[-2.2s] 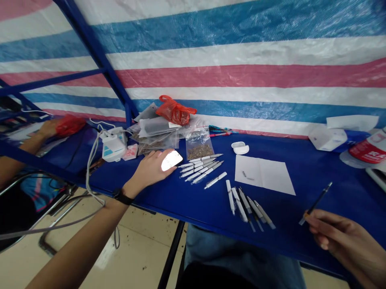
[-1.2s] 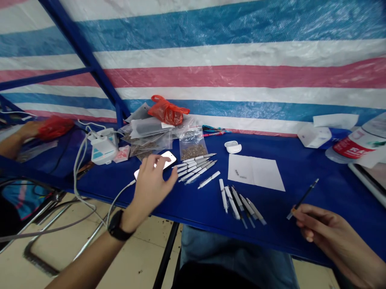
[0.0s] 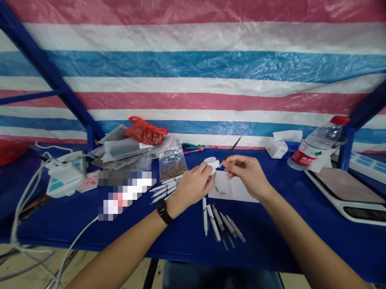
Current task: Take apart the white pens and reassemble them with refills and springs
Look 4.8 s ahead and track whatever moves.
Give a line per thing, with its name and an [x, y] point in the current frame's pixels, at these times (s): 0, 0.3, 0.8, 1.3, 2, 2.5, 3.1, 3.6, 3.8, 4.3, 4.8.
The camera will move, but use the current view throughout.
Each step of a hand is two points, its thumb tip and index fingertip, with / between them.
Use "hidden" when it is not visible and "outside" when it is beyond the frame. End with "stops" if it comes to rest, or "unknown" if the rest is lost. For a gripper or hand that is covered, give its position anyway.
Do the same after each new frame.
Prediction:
white pen barrel: [210, 173] [213, 180] [212, 187] [210, 173] [212, 176] [210, 175] [209, 177] [211, 180] [209, 178] [212, 181] [213, 182]
black ink refill: [230, 152] [229, 170] [219, 184] [221, 171] [220, 175] [221, 167] [215, 173] [218, 176] [218, 172] [222, 174] [221, 175]
small metal spring: hidden hidden hidden hidden hidden [243, 155] [234, 162] [233, 165] [233, 166] [232, 169] [233, 169]
left hand: [211, 173]/[208, 176] [214, 181]/[210, 185] [210, 188]/[210, 188] [206, 175]/[205, 175] [216, 178]/[214, 182] [215, 174]/[215, 171] [214, 177]/[212, 172] [217, 180]/[215, 177] [217, 175]/[216, 177] [222, 179]/[219, 184] [223, 181]/[220, 185]
right hand: [219, 164]/[223, 165] [217, 174]/[222, 177] [214, 181]/[217, 180] [229, 171]/[227, 173] [220, 173]/[218, 174] [246, 155]/[245, 157] [237, 160]/[235, 162] [222, 174]/[220, 174] [221, 174]/[221, 166] [237, 163]/[238, 158] [225, 171]/[226, 168]

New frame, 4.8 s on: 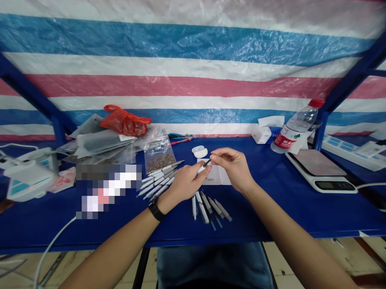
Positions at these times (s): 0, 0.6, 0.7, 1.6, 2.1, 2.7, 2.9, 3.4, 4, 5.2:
white pen barrel: [201, 169] [200, 169] [200, 169] [194, 164] [194, 164] [196, 165] [198, 168] [201, 170] [201, 171] [203, 172]
black ink refill: [207, 162] [210, 162] [210, 162] [200, 154] [200, 153] [203, 155] [206, 157] [210, 163] [209, 164] hidden
grey pen grip with tip: [223, 210] [223, 210] [223, 210] [223, 210] [223, 214] [218, 164] [227, 149] [228, 150] [223, 153] [213, 165]
small metal spring: [218, 155] [219, 155] [218, 155] [204, 148] [205, 147] [207, 149] [212, 152] hidden hidden hidden
left hand: [210, 168]/[207, 172] [209, 166]/[207, 173] [209, 167]/[207, 173] [201, 158]/[201, 167] [202, 158]/[201, 167] [203, 159]/[201, 168] [206, 163]/[202, 170] [208, 168]/[204, 174] [209, 167]/[204, 176] [207, 172]/[204, 175]
right hand: [210, 157]/[212, 154] [218, 150]/[222, 150] [216, 151]/[221, 151] [211, 199]/[217, 195] [224, 214]/[225, 209] [213, 169]/[217, 166] [227, 151]/[231, 150] [227, 149]/[233, 150] [223, 152]/[228, 154] [213, 166]/[215, 167]

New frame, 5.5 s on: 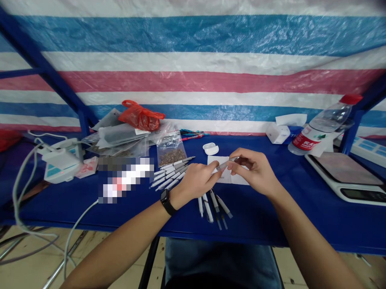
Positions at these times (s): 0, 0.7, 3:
white pen barrel: [215, 169] [212, 166] [179, 171]
grey pen grip with tip: [227, 164] [224, 158] [190, 165]
left hand: [219, 169]/[215, 172] [217, 165]/[214, 169] [184, 168]/[184, 163]
right hand: [225, 165]/[229, 166] [226, 154]/[225, 155] unknown

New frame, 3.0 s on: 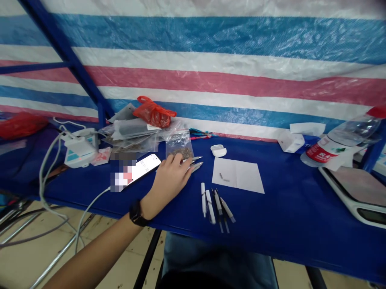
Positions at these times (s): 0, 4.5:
left hand: [191, 168]/[191, 162] [193, 195]/[188, 197]

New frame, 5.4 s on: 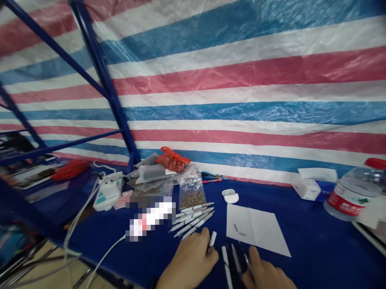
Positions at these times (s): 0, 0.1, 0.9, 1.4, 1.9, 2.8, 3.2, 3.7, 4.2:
white pen barrel: [212, 242] [214, 243] [229, 203] [241, 223] [234, 214] [227, 211] [237, 222] stops
black ink refill: hidden hidden [252, 199] [265, 200] [242, 203] [233, 203] [245, 215] stops
grey pen grip with tip: hidden hidden [261, 211] [275, 213] [261, 213] [239, 223] [285, 205] [284, 212] [284, 214]
small metal spring: [236, 227] [236, 227] [236, 227] hidden hidden hidden [261, 200] [257, 205] [256, 206]
left hand: [207, 250]/[208, 253] [209, 247]/[207, 249] [231, 208]/[230, 211] [246, 227]/[241, 233] [243, 213]/[237, 223] [239, 209]/[226, 222] [254, 224]/[232, 235] stops

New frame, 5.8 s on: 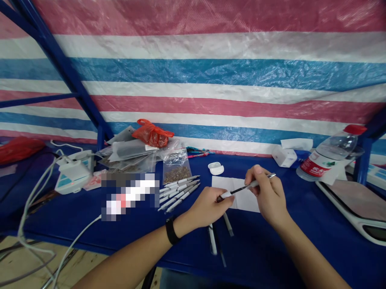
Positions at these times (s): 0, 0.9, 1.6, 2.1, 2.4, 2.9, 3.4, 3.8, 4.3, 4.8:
white pen barrel: [224, 196] [228, 190] [227, 187] [222, 183] [222, 183] [220, 183] [223, 184] [223, 183] [205, 181] [181, 189]
grey pen grip with tip: [259, 181] [243, 184] [240, 184] [234, 178] [233, 178] [232, 178] [234, 181] [232, 181] [216, 175] [192, 182]
left hand: [234, 197]/[219, 206] [229, 191]/[230, 193] [230, 189]/[230, 187] [226, 185]/[226, 182] [226, 185]/[226, 181] [227, 185]/[225, 181] [227, 186]/[225, 183] [227, 185]/[224, 185] [208, 183]/[205, 182] [189, 187]/[186, 187]
right hand: [256, 165]/[246, 186] [234, 170]/[218, 182] [235, 171]/[248, 190] [237, 171]/[242, 183] [239, 169]/[242, 185] [235, 171]/[240, 185] [236, 170]/[246, 189] [233, 171]/[244, 189] [234, 175]/[236, 188] [231, 200]/[227, 202]

